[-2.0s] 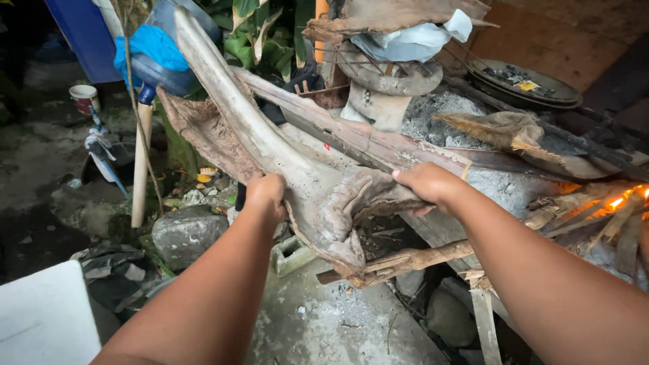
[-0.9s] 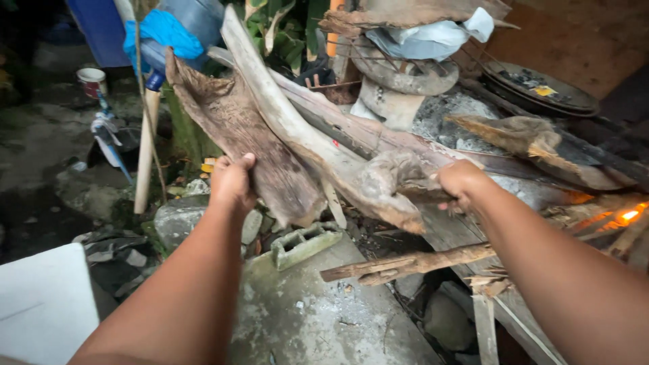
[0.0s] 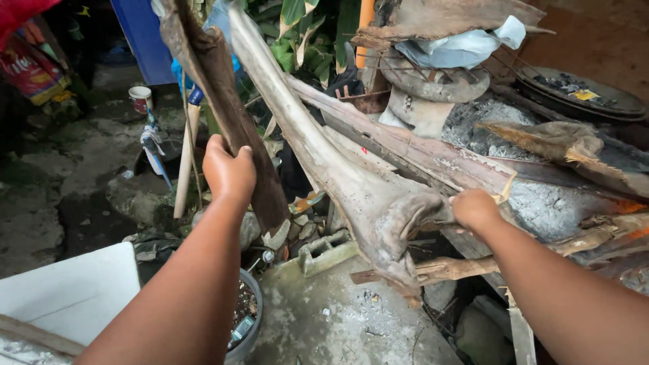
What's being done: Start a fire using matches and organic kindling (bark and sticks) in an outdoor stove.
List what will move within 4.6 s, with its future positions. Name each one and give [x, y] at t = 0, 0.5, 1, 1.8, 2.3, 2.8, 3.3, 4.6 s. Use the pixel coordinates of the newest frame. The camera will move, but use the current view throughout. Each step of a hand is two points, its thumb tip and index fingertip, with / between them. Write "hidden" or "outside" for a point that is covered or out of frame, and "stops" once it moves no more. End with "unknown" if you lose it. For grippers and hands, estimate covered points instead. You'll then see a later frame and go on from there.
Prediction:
large grey palm frond base: [340, 177] [341, 183] [341, 183] [340, 193] [341, 196] [345, 206] [369, 205] [384, 201]
wide brown bark piece: [225, 112] [233, 78] [309, 78] [319, 113] [319, 122] [322, 124] [323, 126] [316, 123]
long thick palm stalk: [396, 145] [396, 145] [396, 145] [396, 145] [416, 142] [399, 135] [393, 134] [431, 138]
left hand: [247, 146]/[236, 145] [260, 126]/[249, 112] [325, 94]/[312, 87] [341, 131]/[331, 134] [335, 143]/[306, 139] [334, 145]/[308, 143] [334, 146]/[311, 146] [325, 142]/[312, 150]
right hand: [450, 198]/[452, 214] [432, 177]/[441, 170] [376, 153]/[381, 143] [430, 175]/[434, 166] [438, 165]/[453, 154] [402, 173]/[420, 129] [406, 172]/[420, 137] [437, 126]/[451, 130]

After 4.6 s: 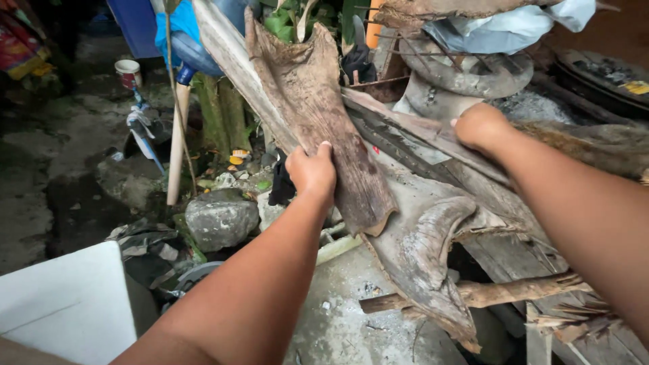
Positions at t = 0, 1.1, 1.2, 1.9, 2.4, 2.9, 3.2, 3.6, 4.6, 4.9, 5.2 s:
large grey palm frond base: [390, 208] [395, 211] [399, 210] [399, 215] [424, 234] stops
wide brown bark piece: [314, 117] [321, 119] [322, 119] [322, 120] [317, 103] [317, 103] [317, 103] [317, 103] [332, 125] [334, 119] [338, 107]
long thick palm stalk: [451, 144] [486, 200] [493, 202] [515, 217] [549, 233] outside outside outside outside outside outside
left hand: [326, 144]/[310, 152] [345, 165]/[297, 147] [347, 167]/[302, 148] [350, 169]/[301, 135] [392, 169]/[395, 119] [448, 173]/[484, 153] [464, 160]/[500, 142] [520, 161]/[561, 125] [393, 183]/[381, 148] [383, 174]/[378, 141] [388, 176]/[377, 140]
right hand: [452, 123]/[466, 127] [491, 171]/[501, 194] [497, 175]/[504, 195] [528, 192]/[533, 219] [554, 206]/[580, 231] [603, 208]/[631, 225] outside outside outside outside outside

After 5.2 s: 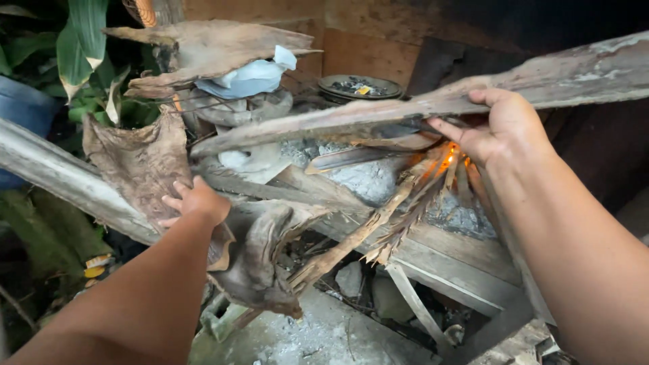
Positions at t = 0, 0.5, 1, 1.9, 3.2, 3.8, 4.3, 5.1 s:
wide brown bark piece: [152, 167] [162, 187] stops
long thick palm stalk: [456, 101] [436, 105] [412, 113] [374, 162] [347, 217] [349, 217] [346, 218] [340, 215]
left hand: [221, 203]/[200, 179] [242, 152]/[211, 103] [281, 184]/[275, 154] [309, 230]/[292, 207] [339, 241]/[311, 227] [345, 236]/[321, 227] [341, 236]/[318, 219] [341, 234]/[317, 225]
right hand: [472, 95]/[468, 84] [475, 93]/[459, 92] [457, 87]/[424, 122] [409, 142]/[407, 145] [394, 187]/[394, 186] [394, 186]/[393, 186] [397, 181]/[391, 186] [390, 154]/[388, 152]

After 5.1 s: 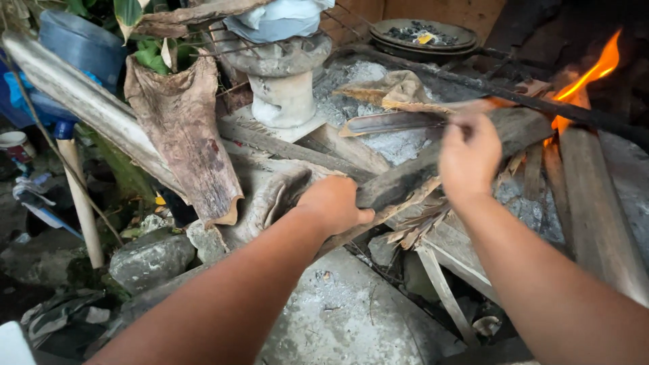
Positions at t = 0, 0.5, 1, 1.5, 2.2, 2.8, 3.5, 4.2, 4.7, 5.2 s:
long thick palm stalk: [375, 195] [366, 190] [365, 190] [367, 194] [373, 194] [373, 200] [390, 205] [383, 193] [397, 184] [406, 187]
thin spiky palm frond stick: [299, 155] [309, 154] [308, 152] [315, 141] [315, 131] [361, 174] [467, 169] [481, 96] [446, 33] [423, 41]
left hand: [371, 218]/[346, 201] [367, 218]/[344, 203] [369, 218]/[347, 208] [368, 219]/[349, 209] [370, 222]/[347, 207] [365, 232]/[342, 209] [370, 236]/[353, 210] [372, 228]/[354, 205] [391, 216]/[374, 197] [400, 218]/[383, 202]
right hand: [455, 125]/[453, 122] [331, 157]/[330, 144] [342, 165]/[340, 149] [349, 164]/[344, 138] [337, 149]/[340, 124] [434, 205]/[432, 174] [527, 232]/[454, 225] [486, 81]/[470, 108] [435, 28]/[439, 38] [424, 40]/[425, 41]

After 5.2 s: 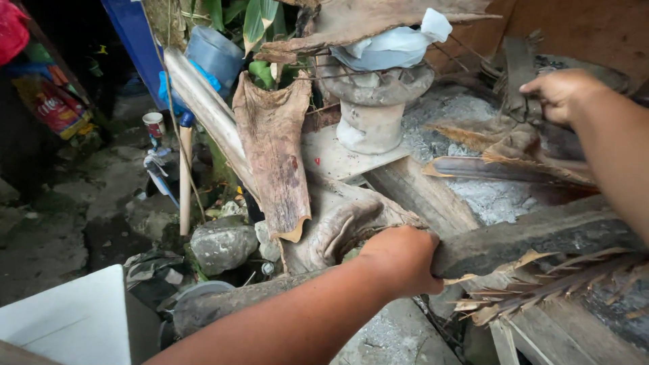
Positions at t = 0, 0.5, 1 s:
long thick palm stalk: [451, 255] [443, 267] [478, 259]
thin spiky palm frond stick: [519, 86] [505, 94] [505, 94]
left hand: [436, 288]/[422, 264] [425, 299]/[414, 271] [413, 304]/[414, 269]
right hand: [521, 85]/[521, 86] [509, 108]/[513, 92] [365, 218]/[371, 201]

